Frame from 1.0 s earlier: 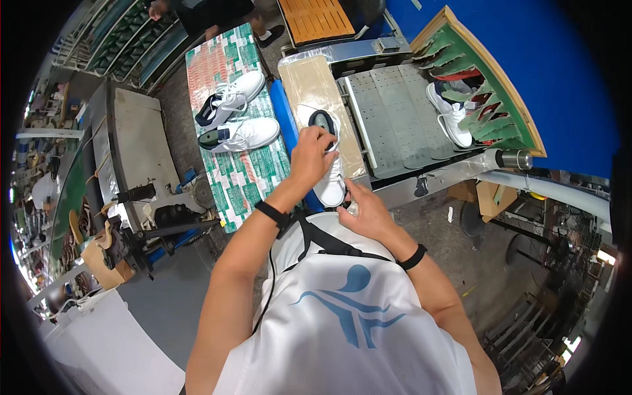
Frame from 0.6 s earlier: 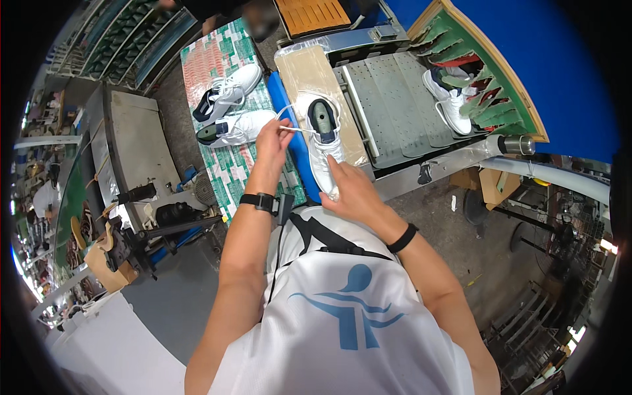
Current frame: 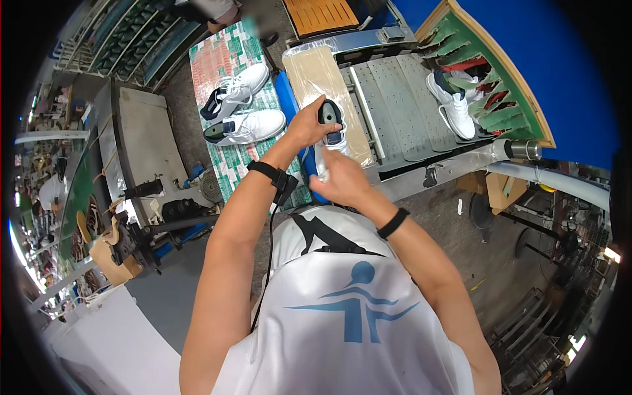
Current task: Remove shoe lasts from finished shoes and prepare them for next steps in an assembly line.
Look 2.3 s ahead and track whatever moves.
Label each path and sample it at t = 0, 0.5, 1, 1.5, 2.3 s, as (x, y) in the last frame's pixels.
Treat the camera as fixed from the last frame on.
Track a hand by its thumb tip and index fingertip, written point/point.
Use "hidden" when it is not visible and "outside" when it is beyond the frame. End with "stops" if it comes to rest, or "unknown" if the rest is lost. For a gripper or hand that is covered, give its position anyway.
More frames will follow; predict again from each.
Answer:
left hand: (341, 130)/(321, 98) (343, 118)/(314, 104) (334, 121)/(314, 107) stops
right hand: (311, 185)/(321, 161) (338, 172)/(350, 142) (363, 178)/(378, 159) (351, 181)/(356, 151) (345, 192)/(354, 159)

